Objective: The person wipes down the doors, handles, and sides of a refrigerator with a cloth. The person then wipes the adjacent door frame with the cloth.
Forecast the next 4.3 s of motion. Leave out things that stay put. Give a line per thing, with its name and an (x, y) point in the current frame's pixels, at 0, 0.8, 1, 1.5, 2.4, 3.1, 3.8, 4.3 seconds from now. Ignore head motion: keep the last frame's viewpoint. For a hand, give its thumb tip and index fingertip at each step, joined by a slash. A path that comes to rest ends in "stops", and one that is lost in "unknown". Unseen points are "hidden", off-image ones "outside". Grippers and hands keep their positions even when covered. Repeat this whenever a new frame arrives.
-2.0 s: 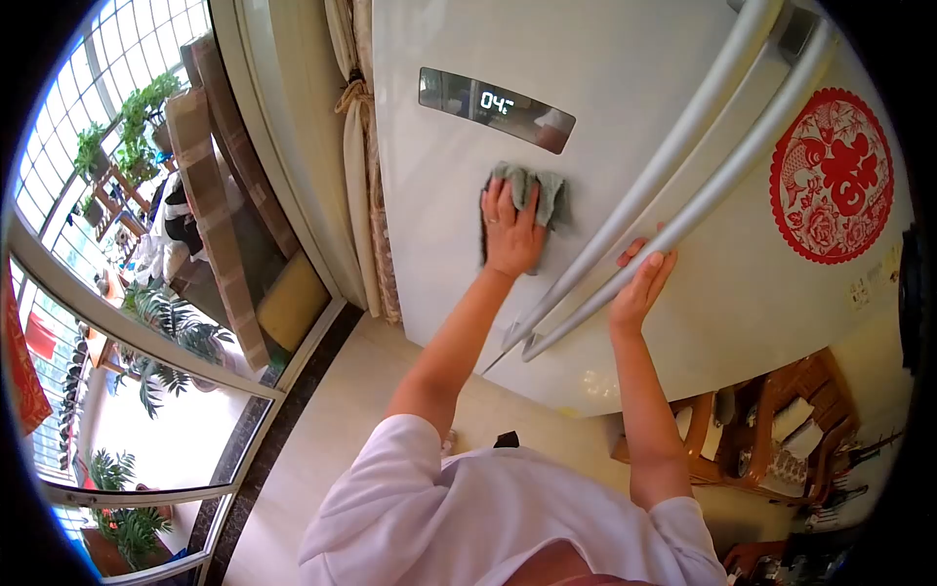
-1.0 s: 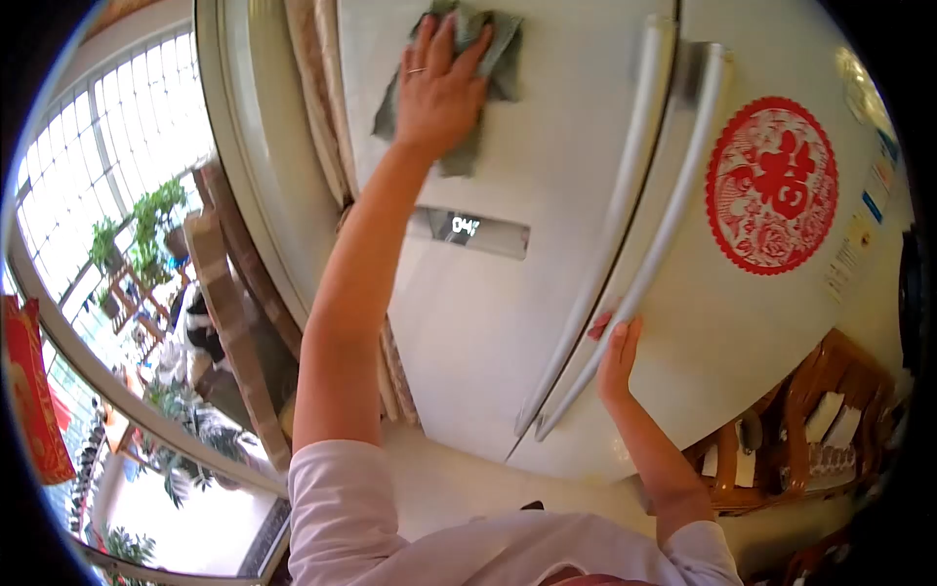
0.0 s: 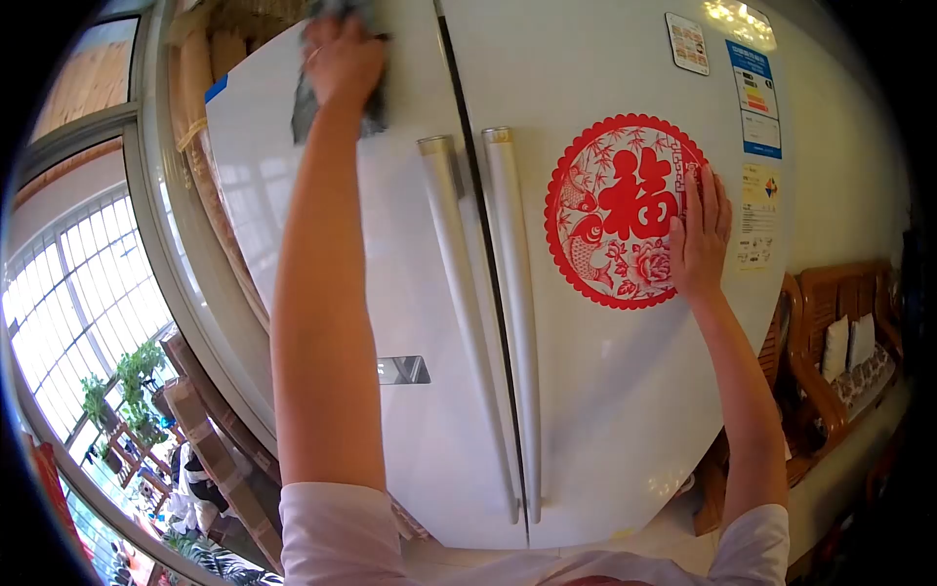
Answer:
gray-green cleaning cloth: (340, 73) (429, 50) (428, 58) (486, 116) (505, 146) (458, 152) (470, 164) hidden
left hand: (372, 34)/(358, 9) (457, 33)/(452, 3) (438, 52)/(457, 22) (484, 103)/(464, 100) (535, 239)/(472, 188) (528, 235)/(475, 205) (523, 246)/(489, 229) (514, 269)/(443, 217)
right hand: (680, 217)/(691, 175) (680, 224)/(693, 181) (680, 224)/(693, 183) (679, 222)/(692, 182) (527, 114)/(516, 90) (464, 154)/(464, 139) (458, 140)/(462, 119) (452, 136)/(460, 120)

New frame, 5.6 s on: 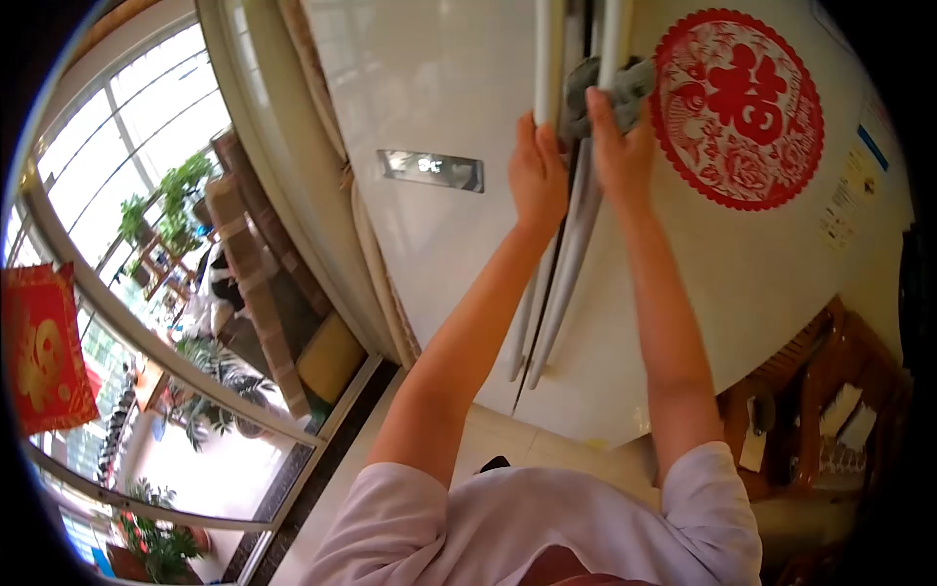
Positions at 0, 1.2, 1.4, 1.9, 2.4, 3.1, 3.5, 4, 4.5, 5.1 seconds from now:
gray-green cleaning cloth: (609, 94) (646, 112) (620, 192) (608, 211) (597, 258) (693, 241) (678, 228) (548, 196) (561, 74) (557, 165)
left hand: (544, 125)/(546, 117) (549, 136)/(544, 115) (549, 139)/(540, 115) (549, 141)/(543, 115) (549, 141)/(550, 121) (553, 145)/(544, 118) (550, 147)/(538, 118) (527, 204)/(529, 171) (568, 111)/(584, 77) (534, 201)/(563, 186)
right hand: (590, 95)/(607, 86) (636, 137)/(631, 106) (611, 207)/(605, 186) (606, 227)/(597, 212) (600, 269)/(587, 257) (680, 258)/(681, 242) (688, 251)/(683, 225) (571, 236)/(571, 189) (585, 194)/(598, 169) (586, 193)/(598, 170)

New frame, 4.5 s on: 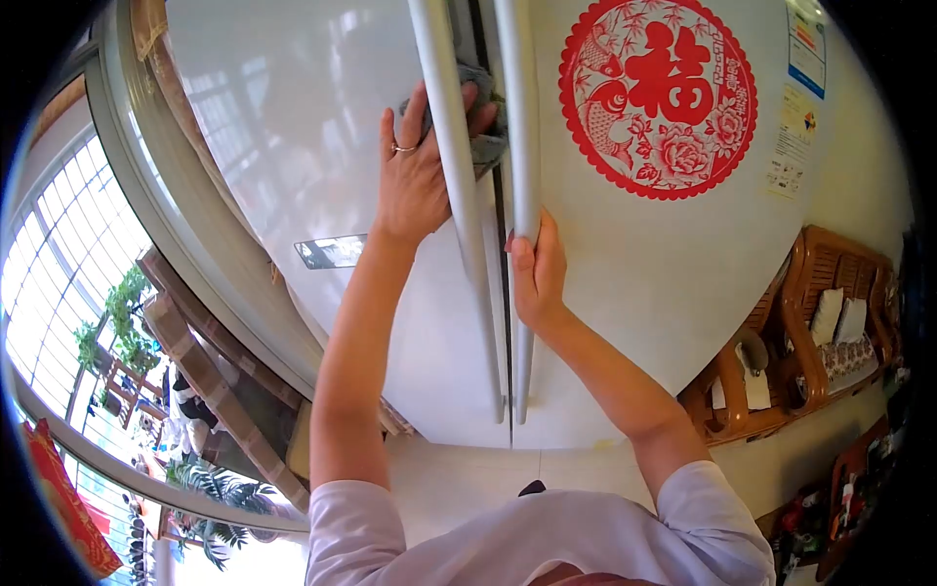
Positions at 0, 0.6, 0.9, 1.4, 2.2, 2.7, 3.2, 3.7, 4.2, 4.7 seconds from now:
gray-green cleaning cloth: (461, 114) (481, 210) (472, 299) (392, 174) (278, 111) (231, 135) (304, 48) outside outside hidden
left hand: (479, 154)/(487, 110) (468, 255)/(494, 232) (470, 324)/(481, 311) (393, 205)/(406, 174) (305, 85)/(269, 82) (243, 113)/(212, 116) (321, 67)/(321, 23) outside unknown
right hand: (520, 240)/(527, 204) (521, 238)/(527, 206) (521, 238)/(525, 207) (522, 240)/(522, 209) (524, 239)/(529, 210) (522, 240)/(523, 217) (523, 242)/(528, 215) (521, 245)/(530, 218) (597, 299)/(600, 264) (788, 226)/(808, 209)

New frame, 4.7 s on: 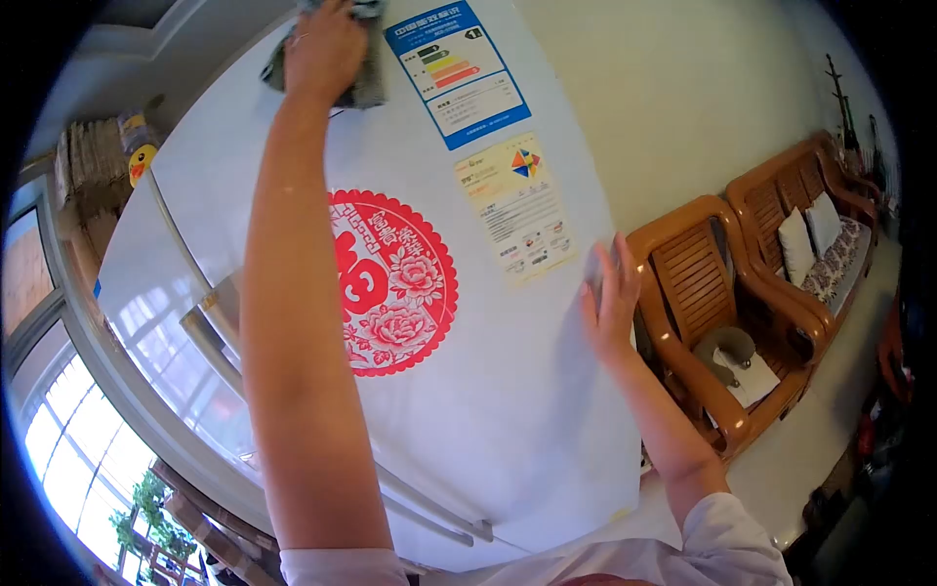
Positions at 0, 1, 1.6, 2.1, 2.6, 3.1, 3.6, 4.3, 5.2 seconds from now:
gray-green cleaning cloth: (331, 56) (461, 163) (511, 386) (591, 395) (623, 369) (684, 343) (669, 304) (597, 235) (569, 149)
left hand: (350, 34)/(349, 7) (478, 173)/(466, 119) (515, 400)/(534, 370) (591, 409)/(613, 390) (618, 368)/(634, 334) (667, 359)/(657, 327) (672, 295)/(660, 290) (641, 303)/(596, 287) (615, 313)/(593, 292)
right hand: (588, 283)/(599, 247) (591, 296)/(592, 264) (652, 335)/(650, 312) (625, 356)/(634, 330) (666, 377)/(656, 359) (706, 294)/(693, 291) (699, 274)/(667, 268) (611, 263)/(589, 235) (585, 181)/(567, 149)

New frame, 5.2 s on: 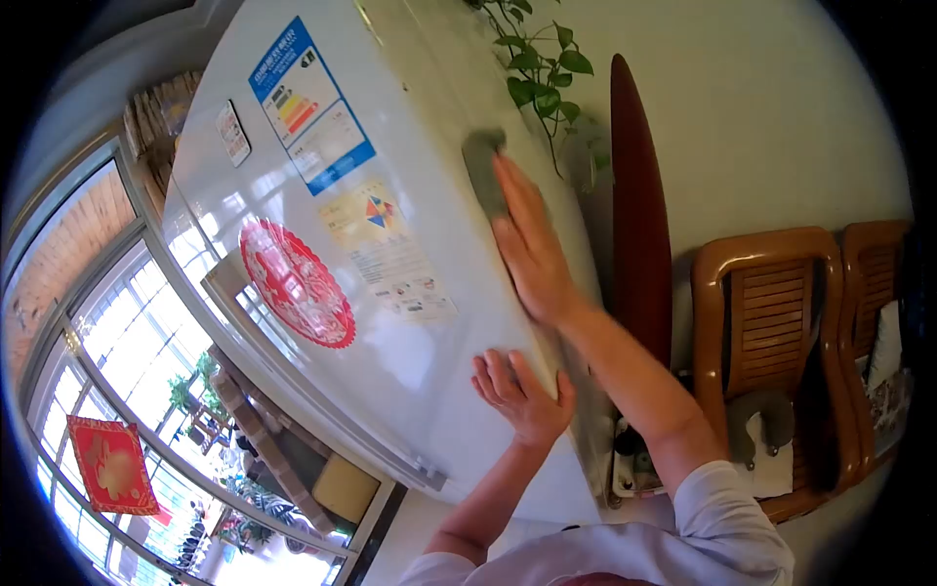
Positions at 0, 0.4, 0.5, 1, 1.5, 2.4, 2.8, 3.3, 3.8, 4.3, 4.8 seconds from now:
gray-green cleaning cloth: (486, 168) (428, 57) (393, 7) outside outside (467, 34) (489, 78) (529, 154) (568, 219) (566, 241) (538, 250)
left hand: (557, 372)/(507, 351) (562, 374)/(513, 352) (561, 375)/(513, 352) (502, 303)/(461, 270) (454, 134)/(370, 86) (451, 143)/(379, 85) (448, 141)/(379, 88) unknown
right hand: (497, 222)/(492, 166) (434, 103)/(439, 52) (401, 43)/outside outside outside (456, 58)/(469, 33) (477, 105)/(482, 73) (523, 171)/(529, 144) (559, 234)/(566, 218) (557, 273)/(566, 244) (545, 281)/(542, 251)

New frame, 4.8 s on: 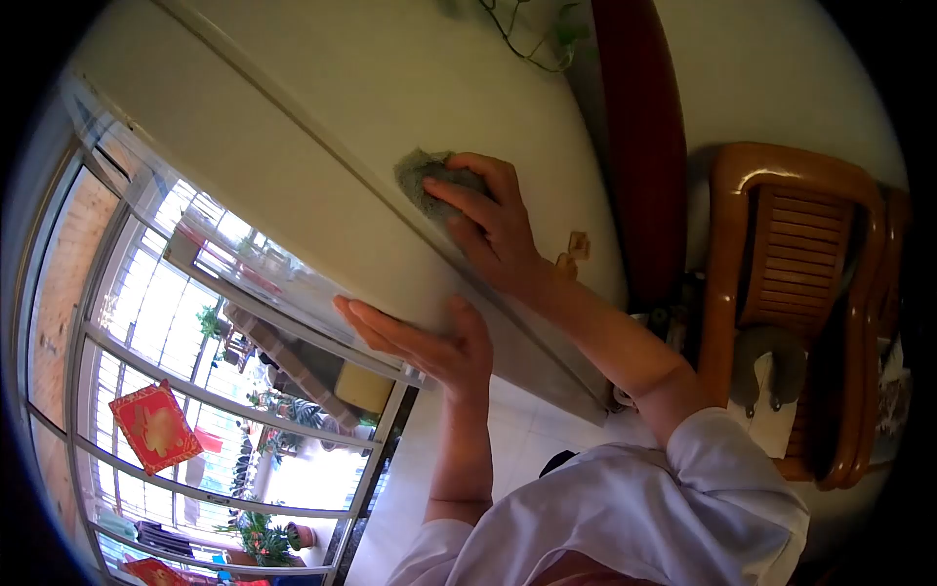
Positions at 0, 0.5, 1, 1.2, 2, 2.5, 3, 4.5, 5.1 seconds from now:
gray-green cleaning cloth: (436, 185) (451, 199) (534, 153) (535, 197) (588, 221) (597, 265) (601, 237) (590, 248) (567, 176)
small square wooden magnet: (580, 245) (580, 245) (580, 245) (580, 245) (580, 245) (580, 245) (594, 218) (557, 139) (557, 139)
oval wooden magnet: (565, 267) (565, 267) (565, 267) (565, 267) (565, 267) (565, 267) (565, 267) (569, 241) (543, 163)
right hand: (453, 222)/(436, 188) (471, 229)/(453, 205) (521, 185)/(534, 152) (523, 231)/(540, 202) (588, 211)/(587, 209) (594, 256)/(611, 243) (592, 220)/(593, 211) (559, 270)/(580, 225) (540, 186)/(557, 146)

